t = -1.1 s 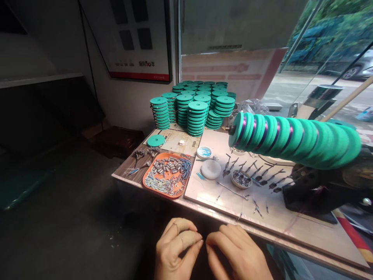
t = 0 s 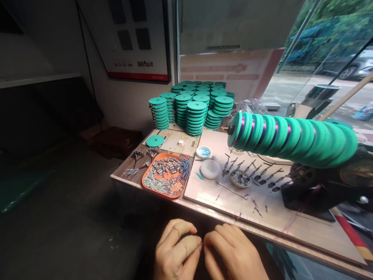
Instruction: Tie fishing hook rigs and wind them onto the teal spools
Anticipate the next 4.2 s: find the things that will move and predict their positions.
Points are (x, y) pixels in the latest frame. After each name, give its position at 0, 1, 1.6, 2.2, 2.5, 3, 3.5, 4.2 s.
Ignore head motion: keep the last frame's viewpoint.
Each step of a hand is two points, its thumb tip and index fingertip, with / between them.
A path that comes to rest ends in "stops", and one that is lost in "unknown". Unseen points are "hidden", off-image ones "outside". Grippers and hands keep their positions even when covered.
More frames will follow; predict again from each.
thin fishing line with small fittings: (203, 241) (202, 241) (202, 241) (201, 242) (201, 242) (203, 238) (200, 226) (203, 226)
left hand: (196, 240)/(204, 245) (193, 242)/(203, 246) (193, 241)/(203, 248) (193, 241)/(203, 250) (193, 241)/(202, 250) (195, 238)/(202, 244) (196, 226)/(201, 229) (199, 228)/(202, 230)
right hand: (211, 242)/(207, 252) (209, 241)/(206, 251) (210, 241)/(206, 252) (209, 241)/(205, 252) (210, 242)/(207, 254) (214, 239)/(208, 247) (240, 182)/(237, 183) (240, 178)/(240, 179)

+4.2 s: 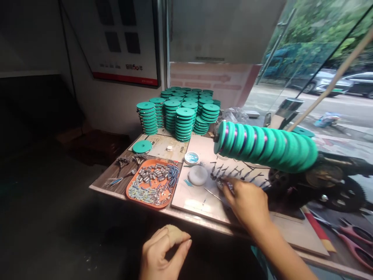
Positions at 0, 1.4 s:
thin fishing line with small fittings: (191, 239) (219, 189)
left hand: (187, 241)/(191, 243) (213, 190)/(216, 193)
right hand: (226, 185)/(226, 185) (227, 189)/(222, 192)

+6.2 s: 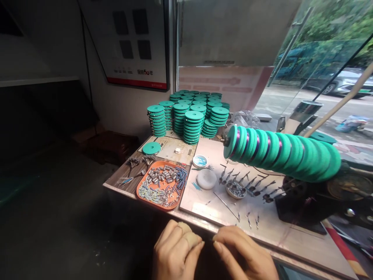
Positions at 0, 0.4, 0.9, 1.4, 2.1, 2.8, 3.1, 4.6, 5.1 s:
thin fishing line with small fittings: (207, 241) (201, 237) (206, 238) (204, 238) (212, 250) (204, 251) (204, 249) (201, 247) (199, 245)
left hand: (195, 239)/(202, 246) (194, 235)/(199, 241) (199, 237)/(204, 243) (199, 236)/(203, 242) (207, 249)/(209, 251) (200, 249)/(202, 254) (198, 248)/(203, 254) (192, 246)/(200, 249) (192, 243)/(200, 250)
right hand: (219, 242)/(216, 246) (217, 200)/(212, 198) (239, 201)/(234, 203) (239, 191)/(236, 190) (218, 230)/(211, 212) (212, 251)/(208, 257) (213, 250)/(208, 257) (213, 243)/(206, 244) (209, 244)/(206, 254)

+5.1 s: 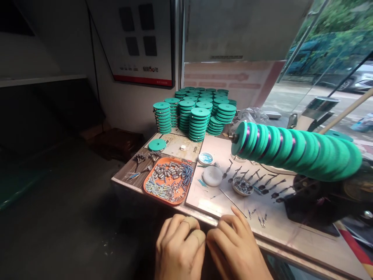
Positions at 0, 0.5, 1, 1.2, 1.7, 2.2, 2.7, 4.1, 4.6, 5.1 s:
thin fishing line with small fittings: (206, 239) (208, 240) (209, 245) (209, 246) (208, 244) (199, 237) (186, 225) (191, 229) (194, 232) (212, 225)
thin blue threading needle: hidden (204, 239) hidden hidden hidden (206, 238) (198, 234) hidden (199, 237) hidden
left hand: (199, 236)/(206, 243) (205, 245)/(209, 238) (203, 244)/(207, 251) (203, 245)/(206, 252) (202, 243)/(203, 248) (202, 246)/(201, 232) (183, 215)/(182, 217) (190, 225)/(182, 217) (192, 232)/(185, 220) (199, 236)/(213, 228)
right hand: (216, 237)/(213, 248) (219, 238)/(215, 247) (214, 240)/(216, 253) (214, 240)/(216, 252) (214, 239)/(211, 244) (217, 238)/(216, 246) (208, 234)/(205, 238) unknown

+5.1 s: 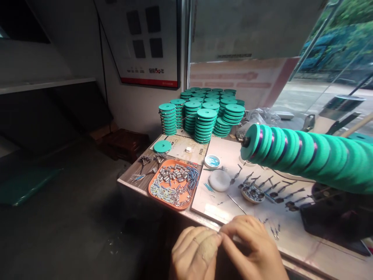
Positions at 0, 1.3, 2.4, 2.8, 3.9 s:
grey sinker on a rig stem: (233, 180) (233, 180) hidden hidden (234, 197)
left hand: (206, 245)/(221, 238) (203, 243)/(211, 216) (201, 240)/(214, 214) (206, 236)/(211, 206) (226, 230)/(221, 235)
right hand: (225, 233)/(225, 241) (238, 220)/(238, 231) (283, 238)/(267, 240) (272, 236)/(267, 245) (235, 234)/(232, 248)

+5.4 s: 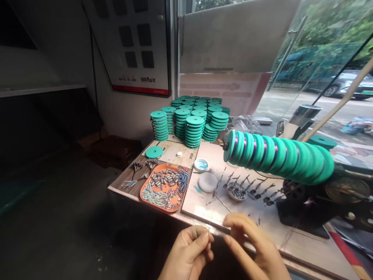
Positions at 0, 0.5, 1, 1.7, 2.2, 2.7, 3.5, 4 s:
thin fishing line with small fittings: (210, 236) (207, 238) (209, 247) (215, 249) outside (242, 250) (255, 249) (257, 267)
grey sinker on a rig stem: (214, 193) (214, 195) (216, 198) (218, 197) (246, 207) (225, 196) (258, 212) (241, 207)
left hand: (210, 234)/(212, 242) (211, 240)/(216, 257) (211, 248)/(214, 266) (220, 255)/(218, 263) outside (245, 251)/(244, 264) (261, 260)/(261, 262) (262, 266)/(256, 278)
right hand: (226, 236)/(222, 232) (209, 237)/(208, 241) (210, 241)/(210, 246) (254, 269)/(249, 265) unknown

